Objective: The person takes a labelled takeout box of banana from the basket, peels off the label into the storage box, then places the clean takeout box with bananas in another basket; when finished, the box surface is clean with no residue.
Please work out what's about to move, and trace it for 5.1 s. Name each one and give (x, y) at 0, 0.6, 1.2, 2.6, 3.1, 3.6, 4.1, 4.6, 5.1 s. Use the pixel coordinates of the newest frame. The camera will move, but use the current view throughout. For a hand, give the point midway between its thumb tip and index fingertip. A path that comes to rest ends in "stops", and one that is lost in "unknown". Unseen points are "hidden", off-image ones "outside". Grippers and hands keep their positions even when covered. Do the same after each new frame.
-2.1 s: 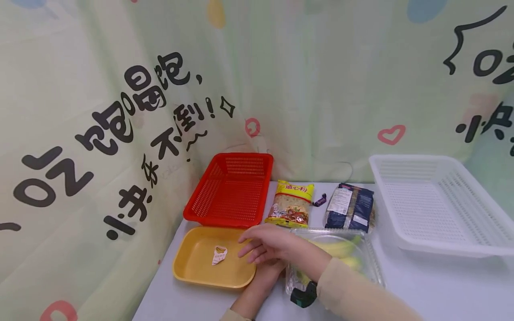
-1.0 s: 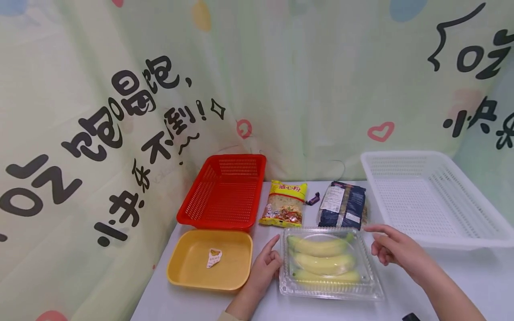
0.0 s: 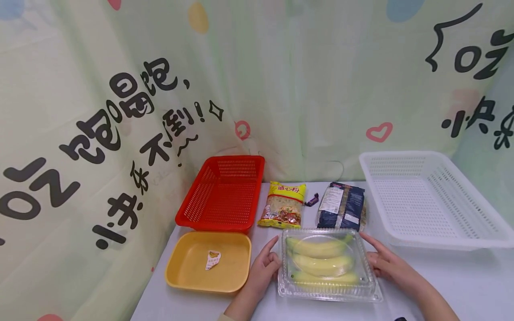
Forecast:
clear plastic takeout box of bananas: (326, 263) (326, 263) (329, 259) (332, 275) (332, 275) (331, 275) (333, 272) (331, 257) (322, 243)
left hand: (286, 245) (286, 246) (284, 245) (290, 252) (289, 251) (288, 250) (289, 248) (285, 233) (282, 226)
right hand: (368, 241) (368, 242) (370, 239) (366, 243) (379, 257) (380, 263) (384, 258) (385, 239) (373, 221)

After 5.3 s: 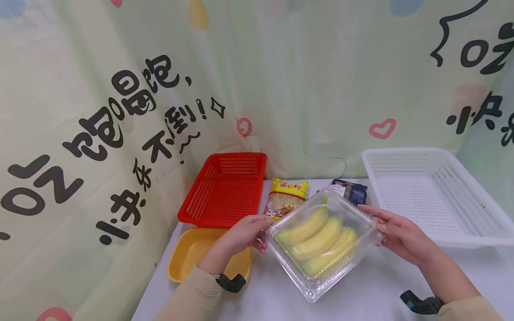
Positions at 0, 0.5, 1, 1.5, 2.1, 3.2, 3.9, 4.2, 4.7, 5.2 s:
clear plastic takeout box of bananas: (321, 241) (315, 241) (306, 227) (301, 222) (291, 213) (260, 189) (240, 183) (234, 182) (229, 186) (224, 185)
left hand: (282, 224) (283, 226) (275, 219) (272, 217) (263, 213) (240, 193) (222, 189) (217, 185) (214, 184) (210, 183)
right hand: (373, 216) (363, 208) (358, 213) (342, 228) (329, 219) (296, 191) (273, 182) (264, 181) (257, 183) (250, 181)

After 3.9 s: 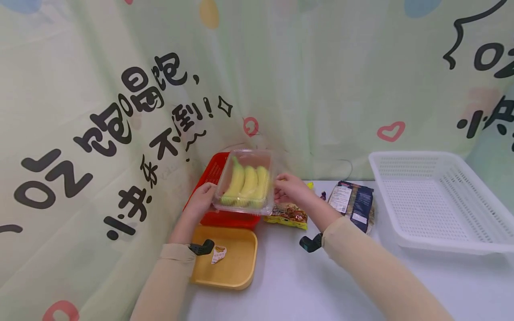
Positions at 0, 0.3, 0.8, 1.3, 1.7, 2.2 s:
clear plastic takeout box of bananas: (246, 182) (240, 181) (234, 185) (230, 184) (229, 187) hidden
left hand: (228, 188) (223, 183) (220, 183) stops
right hand: (279, 182) (270, 181) (263, 182) (256, 180) (251, 186) unknown

